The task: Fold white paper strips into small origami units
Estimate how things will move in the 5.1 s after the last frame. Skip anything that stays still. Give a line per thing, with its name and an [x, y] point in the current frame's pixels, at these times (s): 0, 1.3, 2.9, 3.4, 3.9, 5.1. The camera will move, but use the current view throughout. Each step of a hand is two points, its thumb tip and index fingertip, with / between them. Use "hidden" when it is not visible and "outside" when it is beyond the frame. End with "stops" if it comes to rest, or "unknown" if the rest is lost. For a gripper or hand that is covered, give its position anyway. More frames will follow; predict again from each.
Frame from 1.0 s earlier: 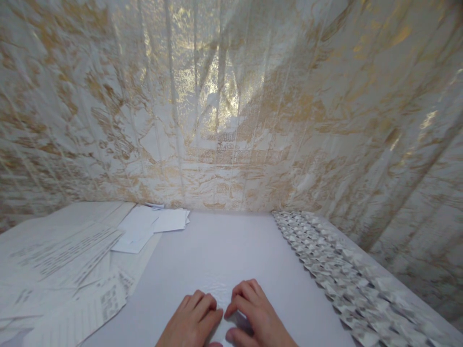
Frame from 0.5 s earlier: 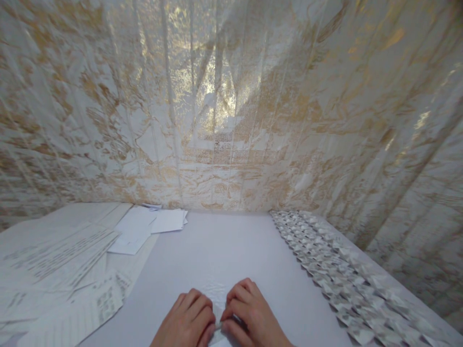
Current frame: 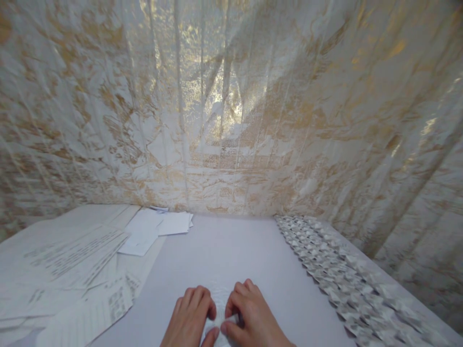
folded white paper strip: [221, 329] [226, 316] [226, 311] [226, 306] [220, 326] [223, 333]
left hand: [210, 327]/[213, 324] [220, 314]/[216, 322] unknown
right hand: [227, 329]/[225, 319] [237, 326]/[228, 319] [230, 322]/[227, 314] [219, 327]/[224, 294] [231, 340]/[223, 306] [231, 326]/[228, 325]

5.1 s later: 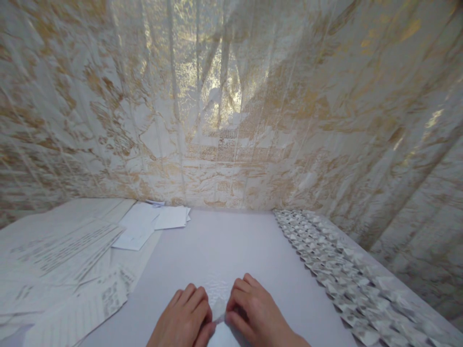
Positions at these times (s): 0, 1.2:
left hand: [208, 322]/[209, 325] [209, 310]/[219, 312]
right hand: [228, 319]/[225, 318] [244, 319]/[225, 307]

